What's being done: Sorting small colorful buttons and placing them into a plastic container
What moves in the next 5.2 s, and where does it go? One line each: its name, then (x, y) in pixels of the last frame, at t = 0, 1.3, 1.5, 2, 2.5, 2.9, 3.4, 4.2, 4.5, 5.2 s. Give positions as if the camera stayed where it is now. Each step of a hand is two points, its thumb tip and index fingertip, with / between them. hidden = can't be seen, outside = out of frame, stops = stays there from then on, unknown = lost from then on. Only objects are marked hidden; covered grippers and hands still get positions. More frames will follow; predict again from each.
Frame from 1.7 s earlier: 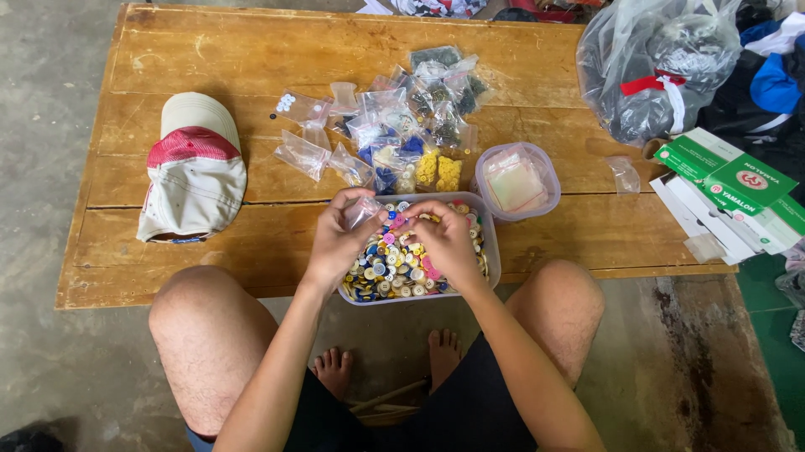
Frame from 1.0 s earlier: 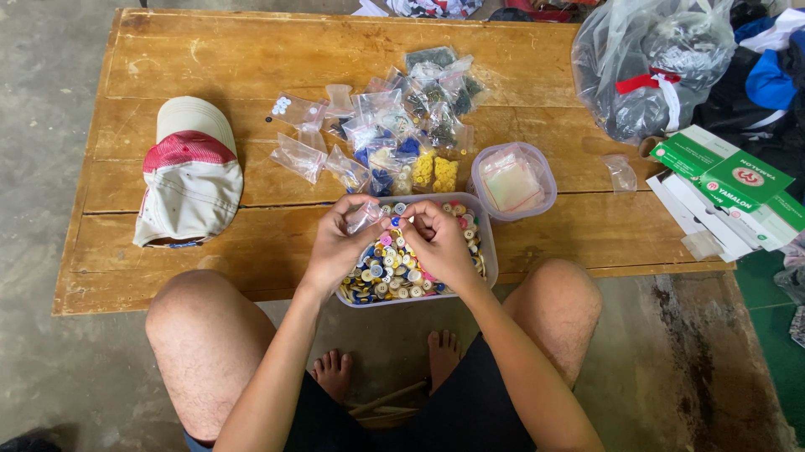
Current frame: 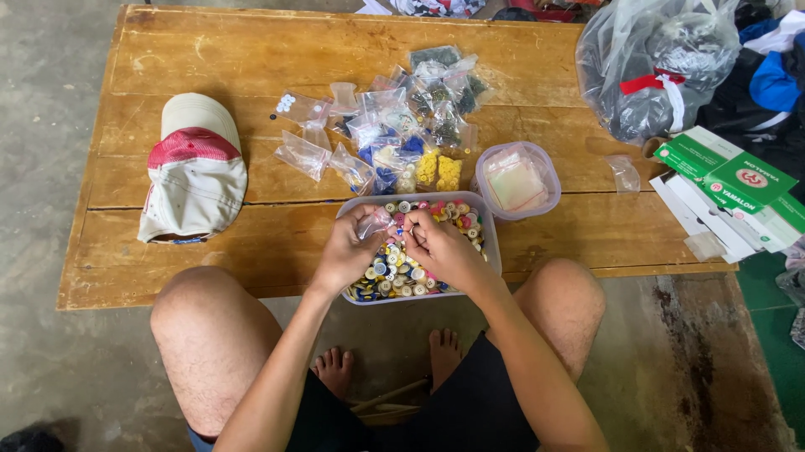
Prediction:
small clear plastic zip bag: (374, 223) (381, 233) (382, 232) (379, 234) (371, 225) (394, 235) (393, 230) (362, 211) (363, 214) (386, 240)
small blue button: hidden hidden hidden hidden hidden hidden hidden hidden (389, 247) (466, 217)
left hand: (392, 231)/(391, 213) (394, 242)/(409, 241) (397, 232)/(412, 236) (390, 240)/(404, 243) (383, 233)/(386, 204) (401, 248)/(401, 225) (401, 246)/(400, 206) (382, 210)/(373, 196) (367, 211)/(376, 211) (387, 258)/(392, 241)
right hand: (408, 237)/(409, 230) (408, 241)/(410, 237) (405, 239)/(409, 236) (403, 245)/(406, 243) (430, 231)/(432, 225) (425, 228)/(428, 218) (417, 231)/(413, 225) (420, 216)/(429, 212) (399, 256)/(393, 246) (458, 204)/(445, 197)

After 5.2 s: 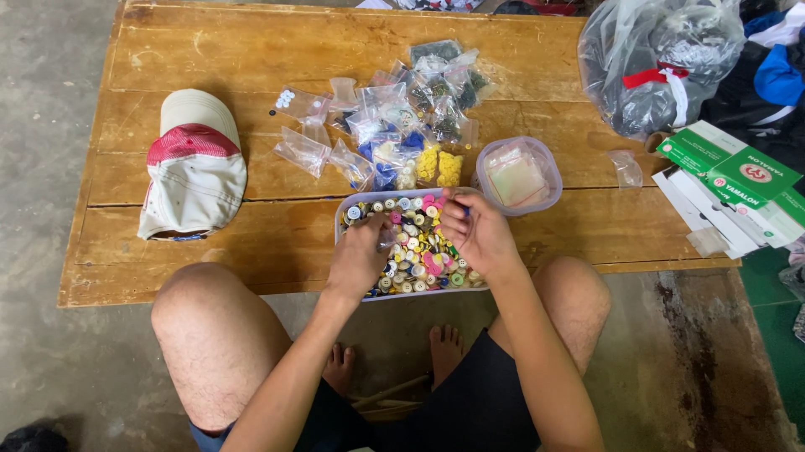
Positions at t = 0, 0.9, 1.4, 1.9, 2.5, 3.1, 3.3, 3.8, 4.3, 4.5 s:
small clear plastic zip bag: (386, 236) (398, 234) (401, 232) (401, 235) (384, 214) (380, 218) (370, 213) stops
small blue button: (467, 212) (413, 223) (445, 219) hidden hidden hidden hidden hidden hidden hidden
left hand: (387, 254)/(392, 237) (417, 244)/(413, 241) (420, 244)/(407, 228) (420, 252)/(407, 231) (397, 217)/(396, 206) (362, 198)/(379, 208) (363, 192)/(376, 201) (377, 204)/(377, 201) (389, 209)/(383, 204) (389, 209)/(383, 203)
right hand: (459, 199)/(445, 192) (425, 224)/(418, 216) (446, 194)/(423, 193) (417, 213)/(390, 194) (449, 207)/(446, 200) (426, 234)/(422, 232) (421, 226)/(398, 206) (430, 239)/(425, 226) stops

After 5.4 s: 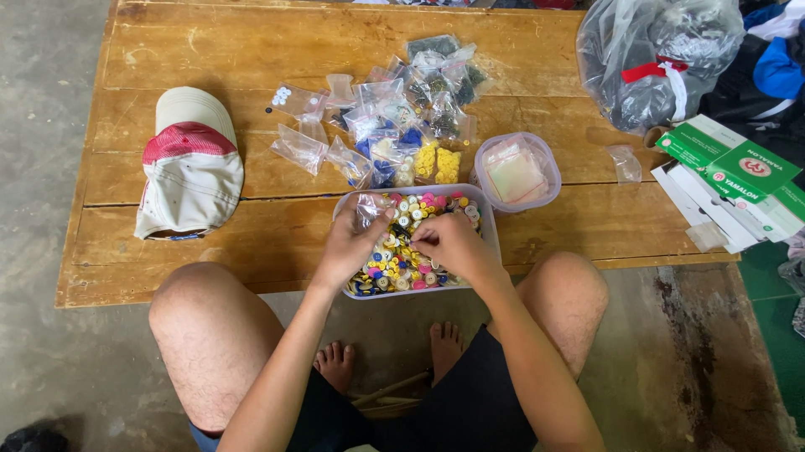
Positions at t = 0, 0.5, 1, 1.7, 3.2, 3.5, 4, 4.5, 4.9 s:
small clear plastic zip bag: (372, 210) (393, 229) (396, 230) (394, 232) (394, 228) (358, 205) (405, 250) (400, 241) (398, 235)
left hand: (393, 210)/(387, 200) (403, 237)/(407, 223) (403, 238)/(408, 227) (413, 237)/(410, 222) (416, 238)/(410, 219) (374, 194)/(373, 192) (406, 273)/(409, 252) (399, 248)/(409, 243) (398, 246)/(410, 236)
right hand: (415, 248)/(411, 243) (419, 229)/(416, 218) (414, 223)/(404, 217) (411, 215)/(406, 208) (415, 225)/(412, 217) (444, 229)/(432, 215) (429, 259)/(426, 251) (433, 247)/(432, 234) (426, 243)/(420, 238)

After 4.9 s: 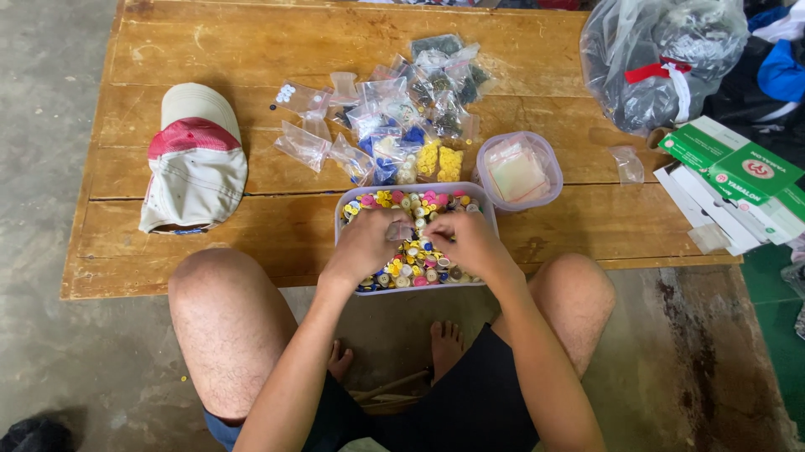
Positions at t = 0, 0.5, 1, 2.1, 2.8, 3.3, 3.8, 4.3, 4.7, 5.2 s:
small clear plastic zip bag: (399, 231) (399, 234) (391, 224) (362, 220) (363, 200) (381, 223) (373, 214) (385, 223) (379, 218) (376, 211)
left hand: (399, 241)/(411, 231) (400, 243)/(411, 234) (397, 235)/(404, 228) (377, 184)/(393, 210) (375, 199)/(380, 190) (391, 227)/(392, 220) (386, 224)/(386, 207) (392, 233)/(402, 214) (387, 226)/(396, 218) (391, 221)/(391, 213)
right hand: (427, 239)/(420, 234) (425, 255)/(426, 244) (414, 231)/(410, 224) (420, 221)/(407, 216) (444, 226)/(441, 217) (436, 227)/(428, 222) (418, 225)/(407, 214) (411, 220)/(401, 211) (412, 224)/(402, 212) (418, 234)/(406, 205)

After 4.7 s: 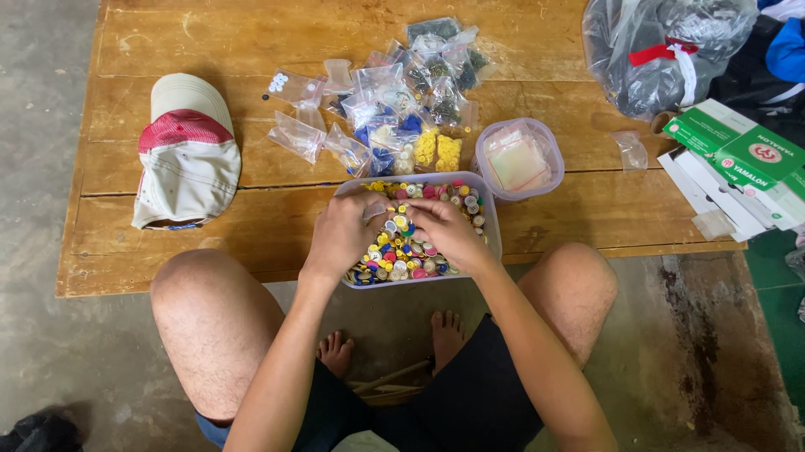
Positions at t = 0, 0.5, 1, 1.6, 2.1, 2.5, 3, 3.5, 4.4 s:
small clear plastic zip bag: (375, 210) (372, 203) (362, 203) (374, 210) (359, 212) (372, 216) (384, 221) (385, 216) (369, 206)
small blue button: hidden hidden hidden hidden hidden hidden (414, 215) (408, 212) (405, 200)
left hand: (384, 217)/(392, 210) (387, 213)/(387, 204) (382, 207)/(378, 198) (380, 220)/(390, 213) (357, 220)/(365, 216) (369, 222)/(377, 221) (379, 228)/(385, 221) (378, 225)/(388, 207) (399, 201)/(401, 191)
right hand: (409, 215)/(399, 203) (416, 226)/(403, 195) (429, 205)/(432, 204) (438, 200)/(427, 185) (416, 245)/(407, 242) (410, 242)/(407, 237) (417, 219)/(405, 208) (400, 214)/(392, 203) (407, 200)/(405, 187)

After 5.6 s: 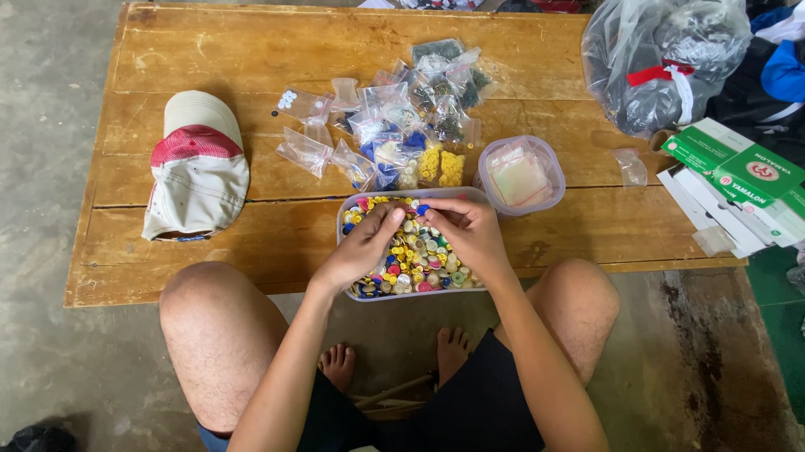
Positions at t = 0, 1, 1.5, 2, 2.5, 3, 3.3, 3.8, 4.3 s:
small clear plastic zip bag: (381, 231) (399, 251) (386, 250) (391, 226) (395, 180) (384, 172) (372, 168) (389, 215) (385, 221)
small blue button: (423, 210) (413, 243) hidden hidden hidden hidden hidden hidden hidden
left hand: (401, 203)/(409, 204) (428, 263)/(428, 247) (407, 236)/(415, 227) (370, 201)/(409, 209) (389, 174)/(408, 162) (399, 174)/(404, 160) (378, 162)/(388, 162) (374, 239)/(390, 211) (379, 233)/(388, 218)
right hand: (427, 217)/(424, 202) (422, 245)/(406, 231) (414, 234)/(402, 219) (442, 257)/(441, 258) (439, 272)/(440, 267) (408, 257)/(405, 250) (391, 258)/(390, 258) (407, 233)/(401, 217) (419, 228)/(407, 219)

